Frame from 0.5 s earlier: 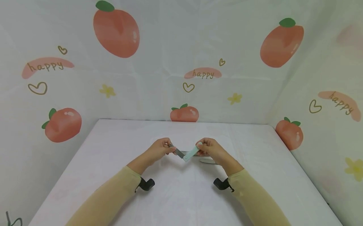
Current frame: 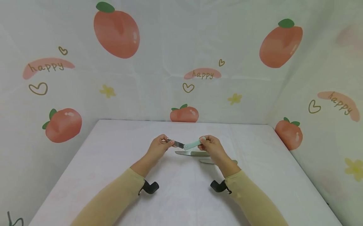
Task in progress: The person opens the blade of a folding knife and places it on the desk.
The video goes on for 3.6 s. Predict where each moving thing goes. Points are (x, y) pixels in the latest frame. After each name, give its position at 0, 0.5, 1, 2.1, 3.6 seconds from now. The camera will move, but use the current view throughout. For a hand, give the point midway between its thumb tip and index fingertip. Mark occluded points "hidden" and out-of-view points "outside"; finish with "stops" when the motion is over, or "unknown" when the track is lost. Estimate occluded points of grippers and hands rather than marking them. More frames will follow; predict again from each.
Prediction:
mint green folding knife: (185, 147) (185, 139) (184, 139) (177, 157) (173, 161)
left hand: (170, 143) (169, 140) (168, 139) (160, 158) (155, 162)
right hand: (199, 140) (201, 137) (198, 138) (191, 158) (188, 161)

